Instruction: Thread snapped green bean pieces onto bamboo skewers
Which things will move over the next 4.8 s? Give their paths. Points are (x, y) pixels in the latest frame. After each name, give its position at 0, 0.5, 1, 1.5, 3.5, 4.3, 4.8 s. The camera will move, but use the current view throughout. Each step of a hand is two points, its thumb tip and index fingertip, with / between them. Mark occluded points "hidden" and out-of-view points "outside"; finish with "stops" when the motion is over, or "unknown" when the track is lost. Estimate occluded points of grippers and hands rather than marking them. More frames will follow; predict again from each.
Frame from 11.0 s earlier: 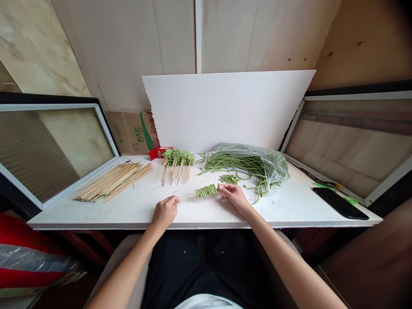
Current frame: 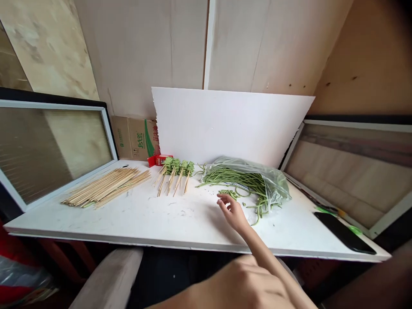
long green bean: hidden hidden hidden hidden hidden (207, 107) (206, 121)
left hand: outside (193, 226)/(196, 230) (180, 213)/(184, 217) (176, 209)/(178, 214) (177, 211)/(179, 215) unknown
right hand: (220, 200)/(218, 196) (220, 182)/(214, 178) (219, 178)/(216, 179) (225, 162)/(224, 162) unknown

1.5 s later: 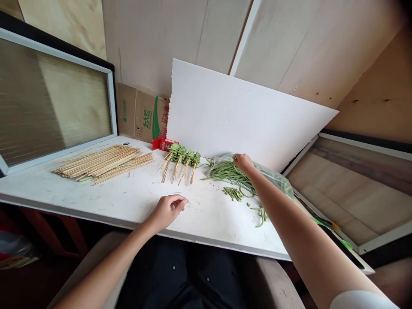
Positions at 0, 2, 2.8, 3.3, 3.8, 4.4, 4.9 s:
long green bean: hidden hidden (242, 94) (242, 110) (198, 108) (166, 142) (167, 192)

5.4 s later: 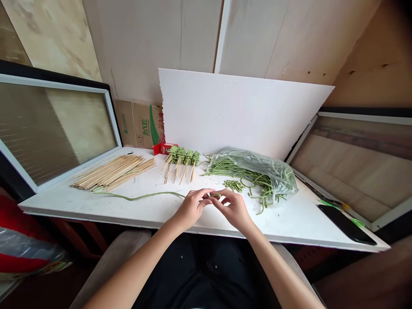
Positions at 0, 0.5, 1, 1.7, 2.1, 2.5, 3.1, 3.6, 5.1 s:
long green bean: (158, 193) (157, 193) (153, 196) (155, 197) (157, 197) (157, 198) (155, 198) (158, 199) (159, 209)
left hand: (211, 200)/(217, 191) (209, 199)/(216, 197) (214, 197)/(215, 197) (214, 201)/(215, 209) (213, 199)/(214, 205) (210, 197)/(214, 192) (211, 200)/(210, 199) (214, 201)/(211, 193) (213, 214)/(213, 223)
right hand: (212, 198)/(210, 195) (219, 199)/(215, 194) (219, 200)/(216, 195) (217, 203)/(215, 204) (219, 200)/(216, 205) (239, 188)/(239, 187) (246, 186)/(244, 184) (223, 201)/(219, 195) (214, 213)/(214, 214)

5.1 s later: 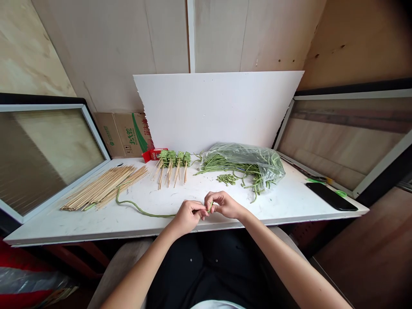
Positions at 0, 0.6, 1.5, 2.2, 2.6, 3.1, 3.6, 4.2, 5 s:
long green bean: (153, 215) (140, 219) (139, 218) (148, 217) (148, 217) (150, 212) (153, 207) (138, 225) (143, 225)
left hand: (207, 210)/(209, 219) (199, 200)/(204, 201) (201, 203)/(205, 201) (204, 205)/(202, 200) (204, 203)/(203, 202) (203, 206)/(205, 213) (206, 207)/(205, 216) (202, 201)/(203, 199) (202, 200)/(203, 200)
right hand: (207, 210)/(208, 211) (202, 203)/(202, 202) (209, 199)/(211, 197) (205, 200)/(206, 200) (204, 203)/(202, 202) (208, 203)/(204, 207) (204, 205)/(204, 209) (205, 198)/(201, 199) (206, 198)/(205, 198)

